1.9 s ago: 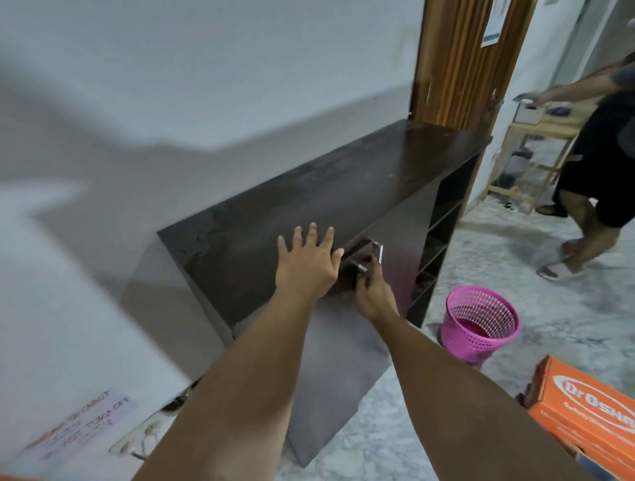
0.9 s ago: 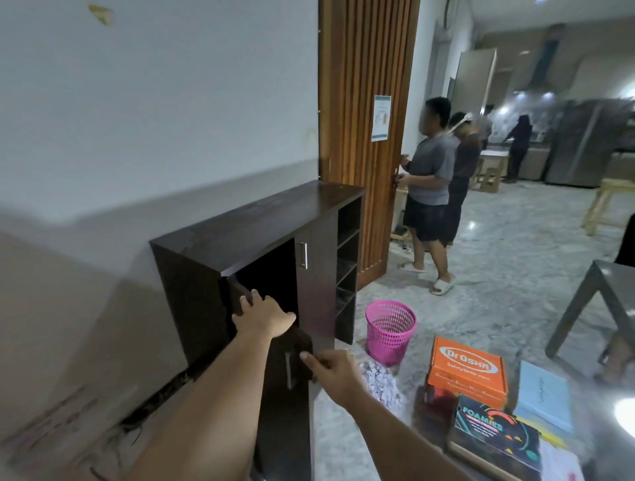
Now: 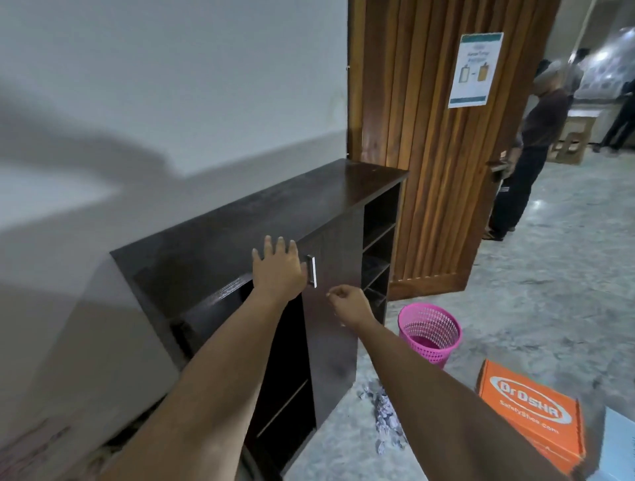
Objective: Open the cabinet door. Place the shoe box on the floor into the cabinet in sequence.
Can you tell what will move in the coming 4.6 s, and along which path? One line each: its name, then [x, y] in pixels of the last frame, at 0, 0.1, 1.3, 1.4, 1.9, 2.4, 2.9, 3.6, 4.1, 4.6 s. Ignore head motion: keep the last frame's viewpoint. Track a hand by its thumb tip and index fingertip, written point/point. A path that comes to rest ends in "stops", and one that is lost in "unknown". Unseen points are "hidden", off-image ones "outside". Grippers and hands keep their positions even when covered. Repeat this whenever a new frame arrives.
dark cabinet door: [332, 322] [332, 322] [393, 306] [401, 302] [404, 294] [397, 295] [385, 349] stops
black Foamies shoe box: outside outside outside outside outside outside outside outside outside [399, 467]
left hand: [303, 260]/[289, 239] [305, 245]/[291, 229] [301, 236]/[290, 225] [301, 236]/[289, 225] [302, 237]/[290, 226] [351, 264]/[348, 240] [515, 383]/[504, 373] outside/[527, 469] [506, 480]/[500, 475] [371, 472]/outside
right hand: [327, 298]/[323, 300] [323, 280]/[324, 276] [424, 277]/[436, 265] [425, 276]/[449, 260] [420, 252]/[462, 250] [447, 269]/[464, 263] [602, 412]/[628, 413] outside outside [436, 469]/[446, 461]

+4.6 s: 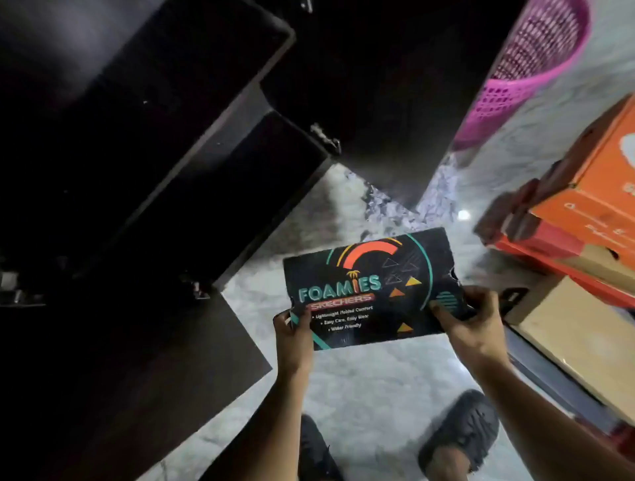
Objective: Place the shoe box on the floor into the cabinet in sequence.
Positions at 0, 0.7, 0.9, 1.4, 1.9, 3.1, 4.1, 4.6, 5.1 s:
black Foamies shoe box: [372, 288] [211, 246] [200, 242] [210, 250] stops
tan shoe box with diamond logo: [580, 342] [580, 342] [580, 342] [580, 342] [580, 342] [550, 328] [189, 228] [167, 211] [182, 234]
left hand: [311, 305]/[302, 314] [205, 258]/[207, 264] [186, 256]/[204, 260] [238, 245]/[247, 249] [407, 246]/[404, 250] [496, 291]/[488, 282] [167, 244]/[156, 251] unknown
right hand: [433, 309]/[458, 297] [253, 210]/[262, 199] [236, 202]/[245, 192] [265, 207]/[275, 201] [442, 244]/[447, 239] [579, 353]/[605, 365] [226, 202]/[237, 185] [192, 176]/[207, 162] [247, 206]/[259, 192]

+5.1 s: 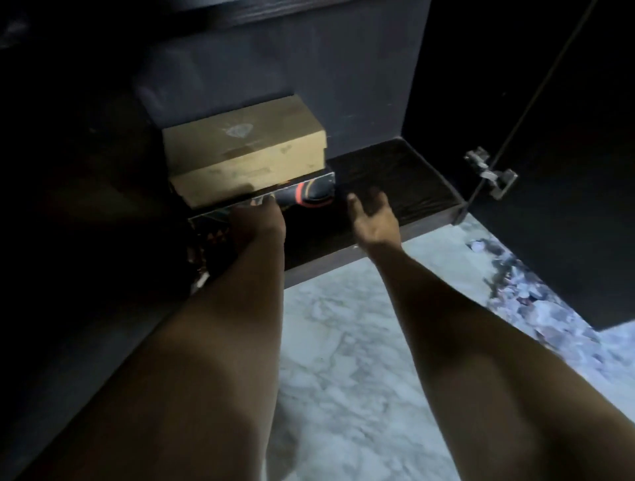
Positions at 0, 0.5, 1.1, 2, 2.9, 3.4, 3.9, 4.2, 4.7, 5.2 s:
dark gray Onitsuka Tiger shoe box: outside outside outside [534, 316] [234, 92] [234, 107] stops
left hand: [264, 189]/[256, 205] outside outside [401, 287]/[393, 289] [175, 162]/[158, 161] [259, 172]/[263, 186] outside unknown
right hand: [349, 197]/[368, 193] outside outside [616, 382]/outside [317, 98]/[329, 87] [355, 148]/[377, 146] outside unknown

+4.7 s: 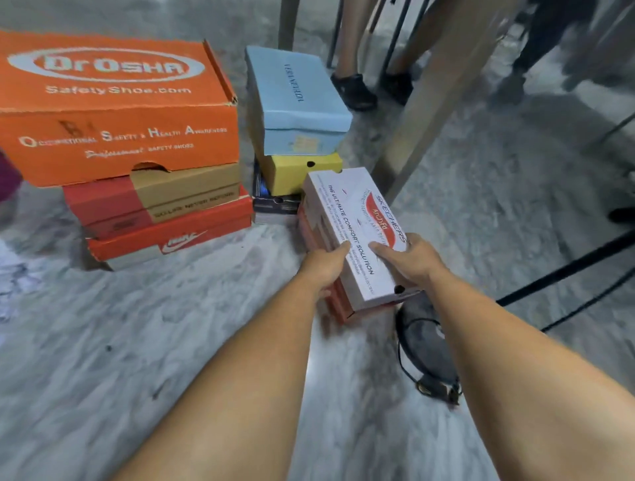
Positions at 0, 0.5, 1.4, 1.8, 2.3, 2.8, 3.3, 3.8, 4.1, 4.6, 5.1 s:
white Skechers Arch Fit shoe box: [359, 233] [263, 258] outside outside outside outside stops
red-orange GoWalk 4 shoe box: [337, 298] [337, 298] [337, 298] [337, 298] [337, 298] [337, 298] [337, 298] [354, 249] [321, 276] outside hidden
left hand: [350, 240]/[339, 253] [253, 274]/[235, 294] outside outside outside outside [122, 266]/[129, 273] [343, 272]/[335, 274] [310, 283]/[294, 298] outside unknown
right hand: [370, 246]/[392, 244] [283, 277]/[307, 266] outside outside outside outside [269, 212]/[279, 220] [363, 269]/[380, 265] [352, 301]/[351, 282] [33, 406]/[72, 368] unknown

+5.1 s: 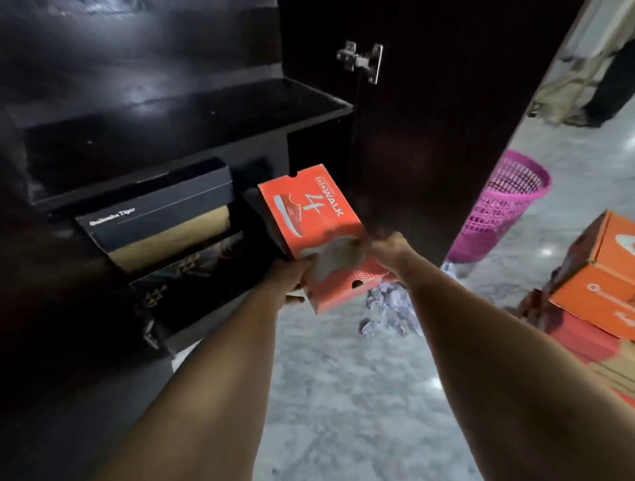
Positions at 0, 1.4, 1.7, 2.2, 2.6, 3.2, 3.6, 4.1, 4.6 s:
red-orange GoWalk 4 shoe box: [319, 233] [288, 198] stops
orange Dr. Osha shoe box: [603, 278] [603, 278] [603, 278] outside outside outside [625, 26] outside [88, 12]
left hand: [318, 258]/[313, 266] [303, 260]/[303, 271] [442, 296]/[433, 302] outside/[583, 270] [617, 256]/[579, 262] [622, 298]/[603, 293] [318, 271]/[290, 287] [52, 109]/[20, 141] outside/[58, 152]
right hand: [361, 242]/[359, 237] [332, 232]/[333, 232] [450, 281]/[446, 279] outside outside outside outside [281, 54]/[279, 52] [219, 76]/[231, 67]

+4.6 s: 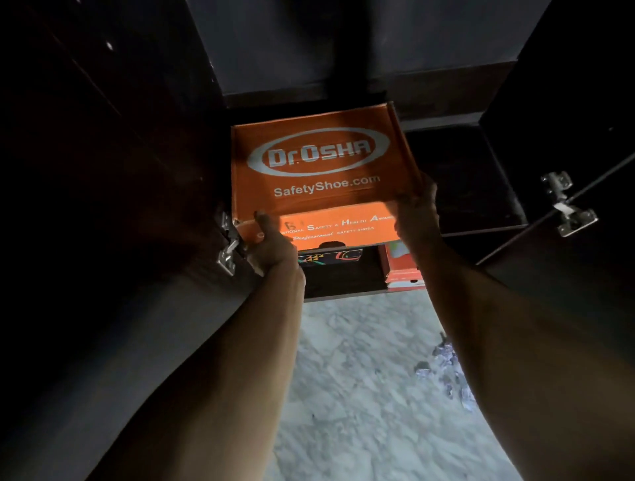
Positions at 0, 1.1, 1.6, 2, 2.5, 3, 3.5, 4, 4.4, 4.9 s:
orange Dr. Osha shoe box: [317, 171] hidden hidden hidden hidden [341, 199] [341, 199] [341, 199] [341, 199] hidden
tan and red Skechers Performance shoe box: outside outside outside outside outside [446, 349] [322, 136] [303, 107] [316, 118] hidden
left hand: [252, 208]/[267, 234] outside/[532, 479] outside outside outside [368, 346]/[354, 330] [259, 173]/[231, 178] [241, 136]/[259, 172] [266, 182]/[272, 220] outside
right hand: [397, 197]/[413, 180] outside outside outside outside [557, 471]/[546, 432] [415, 149]/[432, 140] [385, 111]/[400, 123] [452, 173]/[456, 184] outside

